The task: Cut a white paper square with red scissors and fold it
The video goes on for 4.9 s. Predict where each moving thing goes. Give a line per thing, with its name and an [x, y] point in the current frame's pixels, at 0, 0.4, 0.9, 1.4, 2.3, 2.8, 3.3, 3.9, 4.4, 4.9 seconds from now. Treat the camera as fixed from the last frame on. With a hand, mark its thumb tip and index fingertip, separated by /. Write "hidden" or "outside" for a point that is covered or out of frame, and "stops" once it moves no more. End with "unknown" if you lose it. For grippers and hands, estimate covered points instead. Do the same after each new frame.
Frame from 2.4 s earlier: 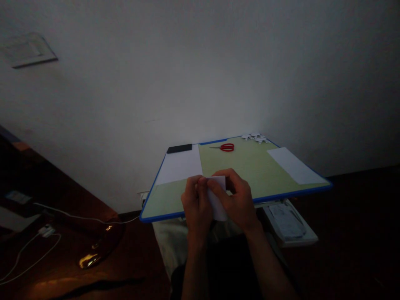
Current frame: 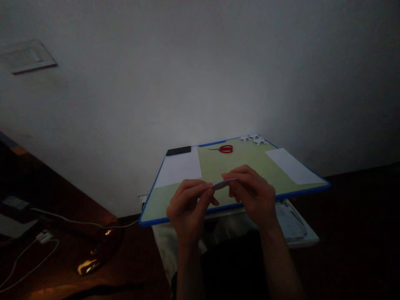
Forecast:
white paper square: [221, 185] [222, 189] [220, 194] [217, 206] [222, 199] [224, 196] [223, 194] [217, 192] [213, 189] [220, 189]
left hand: [212, 190]/[213, 187] [214, 196]/[214, 192] [218, 196]/[221, 198] [206, 195]/[207, 200] [210, 184]/[212, 188] [213, 183]/[214, 186] [213, 180]/[215, 195] [209, 177]/[211, 191] [205, 176]/[208, 189] [215, 189]/[214, 196]
right hand: [229, 183]/[222, 178] [229, 186]/[222, 186] [220, 196]/[219, 192] [236, 188]/[235, 192] [227, 173]/[223, 182] [231, 170]/[234, 189] [227, 169]/[231, 186] [217, 174]/[221, 188] [213, 177]/[219, 190] [225, 179]/[229, 178]

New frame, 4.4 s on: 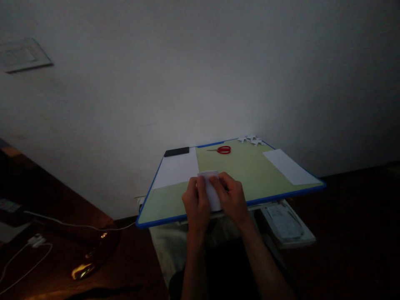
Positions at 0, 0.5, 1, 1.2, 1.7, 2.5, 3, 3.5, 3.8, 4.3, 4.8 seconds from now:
white paper square: [211, 190] [218, 190] [218, 191] [221, 188] [221, 185] [220, 186] [220, 187] [219, 191] [222, 193] [221, 195] [215, 182]
left hand: [203, 177]/[206, 190] [213, 190]/[212, 197] [217, 192]/[215, 194] [215, 192]/[212, 190] [213, 191]/[212, 188] [217, 193]/[220, 190] [215, 194]/[217, 194] [211, 194]/[212, 195] [213, 194]/[214, 197] [215, 192]/[216, 196] [210, 183]/[201, 174]
right hand: [211, 178]/[217, 191] [223, 180]/[227, 179] [221, 194]/[217, 188] [223, 187]/[223, 188] [230, 187]/[231, 186] [227, 190]/[226, 185] [228, 191]/[227, 190] [230, 191]/[230, 192] [233, 187]/[231, 191] [231, 186]/[228, 189] [223, 184]/[222, 186]

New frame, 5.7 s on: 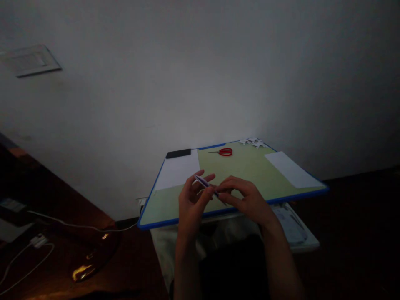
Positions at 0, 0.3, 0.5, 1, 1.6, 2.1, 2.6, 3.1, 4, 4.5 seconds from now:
white paper square: [206, 184] [211, 189] [211, 189] [209, 193] [212, 181] [219, 181] [225, 176] [222, 177] [217, 178] [218, 174]
left hand: [212, 187]/[204, 173] [201, 185]/[205, 174] [197, 181]/[204, 181] [202, 181]/[204, 178] [203, 176]/[188, 171] [209, 180]/[181, 170] [209, 180]/[203, 170] [204, 184]/[200, 175] [192, 190]/[196, 181] [193, 189]/[195, 179]
right hand: [216, 196]/[214, 194] [225, 182]/[222, 182] [226, 180]/[221, 167] [214, 197]/[214, 170] [227, 182]/[219, 167] [238, 182]/[228, 173] [240, 179]/[231, 170] [243, 181]/[239, 174] [250, 185]/[237, 167] [240, 180]/[238, 161]

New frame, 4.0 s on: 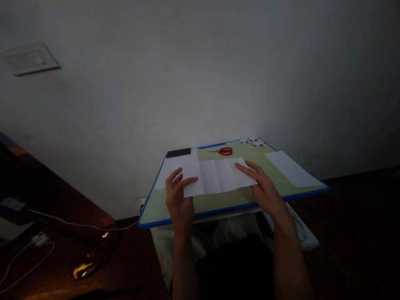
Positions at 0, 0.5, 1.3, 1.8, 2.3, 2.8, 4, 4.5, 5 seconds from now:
white paper square: [216, 177] [217, 173] [224, 183] [237, 179] [226, 188] [219, 184] [224, 173] [228, 174] [229, 174]
left hand: [191, 189]/[196, 180] [192, 188]/[195, 178] [186, 181]/[193, 173] [208, 190]/[211, 189] [222, 186]/[220, 182] [217, 184]/[218, 187] [222, 190]/[211, 170] [219, 186]/[216, 174] [221, 188]/[218, 174]
right hand: [249, 184]/[237, 166] [240, 178]/[238, 160] [243, 183]/[260, 150] [250, 171]/[265, 149] [229, 184]/[244, 151] [223, 181]/[224, 173] [231, 177]/[232, 162] [231, 180]/[234, 165] [231, 180]/[236, 163]

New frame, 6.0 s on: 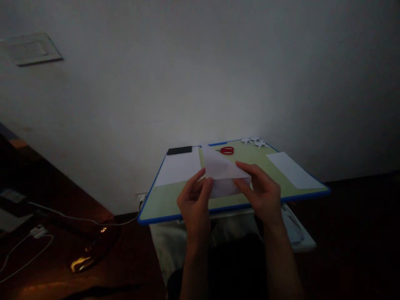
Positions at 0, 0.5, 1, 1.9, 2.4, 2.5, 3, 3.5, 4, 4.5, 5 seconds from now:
white paper square: [221, 173] [217, 173] [223, 175] [233, 185] [245, 197] [246, 196] [247, 195] [246, 195] [245, 200] [247, 202] [246, 198]
left hand: [212, 179]/[204, 170] [205, 179]/[198, 171] [213, 180]/[206, 171] [222, 188]/[221, 177] [230, 196]/[235, 188] [231, 195]/[237, 187] [236, 194]/[241, 184] [234, 192]/[240, 186] [232, 194]/[239, 188] [232, 196]/[242, 194] [232, 195]/[240, 191]
right hand: [235, 179]/[235, 165] [236, 174]/[229, 162] [231, 178]/[231, 162] [235, 181]/[233, 166] [249, 175]/[248, 172] [250, 173]/[248, 170] [252, 167]/[251, 164] [253, 167]/[249, 166] [256, 166]/[250, 169] [260, 169]/[260, 169] [243, 185]/[240, 173]

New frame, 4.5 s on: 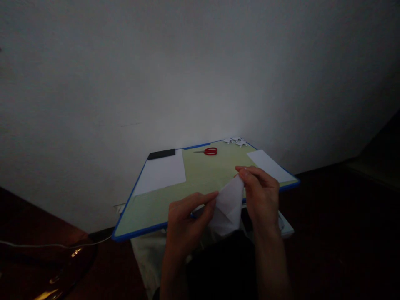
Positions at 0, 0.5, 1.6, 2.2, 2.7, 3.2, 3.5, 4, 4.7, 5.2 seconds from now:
white paper square: [227, 205] [226, 201] [227, 204] [222, 197] [222, 193] [217, 195] [219, 195] [220, 199] [219, 195] [216, 194]
left hand: [213, 201]/[222, 197] [213, 200]/[221, 195] [212, 200]/[221, 197] [207, 196]/[215, 191] [208, 195]/[215, 190] [203, 195]/[207, 188] [205, 195]/[210, 189] [206, 195]/[212, 190] [206, 194]/[213, 189] [201, 193]/[206, 186]
right hand: [239, 171]/[238, 170] [223, 189]/[220, 176] [238, 168]/[235, 171] [232, 169]/[229, 177] [233, 170]/[229, 176] [223, 172]/[230, 192] [227, 169]/[234, 191] [221, 173]/[230, 192] [228, 170]/[230, 190] [224, 171]/[229, 192]

